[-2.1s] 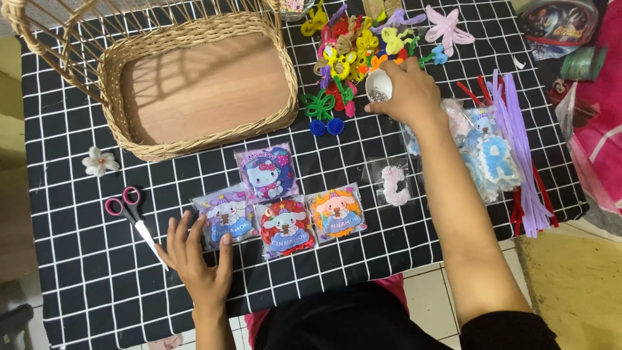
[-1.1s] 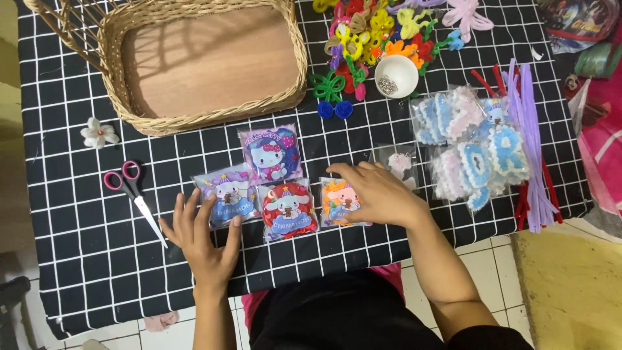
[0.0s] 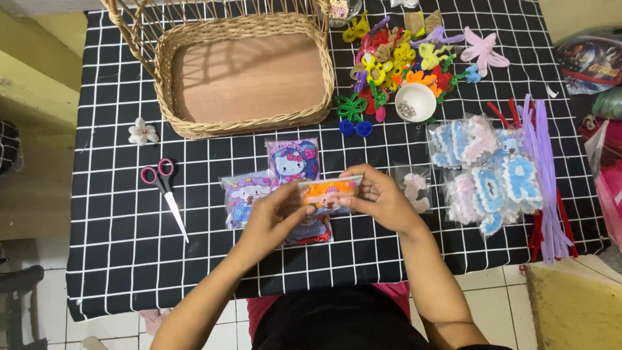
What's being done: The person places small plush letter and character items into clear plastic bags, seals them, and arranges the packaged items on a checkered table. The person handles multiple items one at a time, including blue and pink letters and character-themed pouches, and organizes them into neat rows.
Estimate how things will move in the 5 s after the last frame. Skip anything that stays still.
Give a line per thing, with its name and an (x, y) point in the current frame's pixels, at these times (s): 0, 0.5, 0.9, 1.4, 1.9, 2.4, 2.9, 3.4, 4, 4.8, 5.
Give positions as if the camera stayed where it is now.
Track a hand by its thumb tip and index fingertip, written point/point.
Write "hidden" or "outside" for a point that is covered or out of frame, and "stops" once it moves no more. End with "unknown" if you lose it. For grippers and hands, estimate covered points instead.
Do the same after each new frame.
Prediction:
orange Cinnamoroll pouch: (329, 192) (374, 187) (437, 145) (533, 181) (520, 179) (511, 181) stops
red Cinnamoroll pouch: (308, 227) (308, 227) (308, 227) (308, 227) (308, 227) (308, 227) (308, 227) (301, 225) (397, 164) (410, 149) (410, 149)
left hand: (311, 211)/(308, 183) (237, 208)/(225, 189) (240, 207)/(228, 188) (240, 206)/(226, 188) (240, 206)/(226, 188) (238, 205)/(222, 188) (239, 205)/(224, 188) stops
right hand: (342, 203)/(341, 174) (385, 186)/(392, 151) (450, 152)/(459, 121) (560, 179)/(596, 141) (538, 170)/(557, 148) (536, 169)/(560, 153) (324, 224)/(341, 189) (302, 239)/(313, 206) (394, 175)/(417, 148) (319, 167)/(339, 145) (290, 173)/(318, 150)

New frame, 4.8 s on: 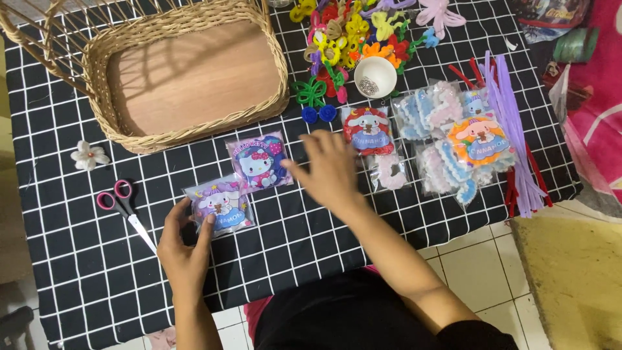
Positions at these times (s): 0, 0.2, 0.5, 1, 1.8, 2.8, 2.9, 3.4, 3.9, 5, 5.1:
Hello Kitty pouch: (259, 161) (258, 160) (254, 165) (366, 148) (333, 188) (336, 223) (336, 223) (341, 219) (379, 200) (402, 186) (402, 186)
left hand: (210, 217)/(187, 200) (210, 218)/(187, 200) (210, 218)/(186, 200) (214, 218)/(193, 201) (313, 182)/(313, 173) (305, 235)/(311, 228) (313, 237)/(311, 230) (327, 231)/(327, 218) (372, 199)/(362, 190) (219, 211)/(170, 199) (225, 216)/(180, 205)
right hand: (283, 160)/(302, 134) (254, 172)/(282, 141) (260, 177)/(273, 150) (373, 164)/(388, 131) (350, 182)/(345, 178) (350, 236)/(347, 216) (347, 240)/(346, 215) (349, 225)/(348, 214) (390, 181)/(397, 165) (392, 187)/(402, 179) (394, 189)/(404, 178)

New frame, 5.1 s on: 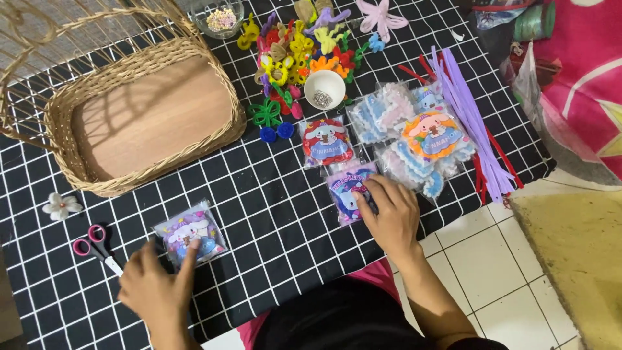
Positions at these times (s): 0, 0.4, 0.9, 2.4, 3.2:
lavender Cinnamoroll pouch: (191, 235) (209, 227) (320, 212) (341, 171) (341, 171)
left hand: (196, 246)/(151, 241) (220, 235)/(184, 224) (316, 221)/(300, 191) (133, 205)/(70, 184) (115, 201)/(49, 188)
right hand: (355, 194)/(364, 182) (385, 201)/(392, 190) (339, 231)/(357, 190) (299, 190)/(300, 167) (245, 150)/(241, 105)

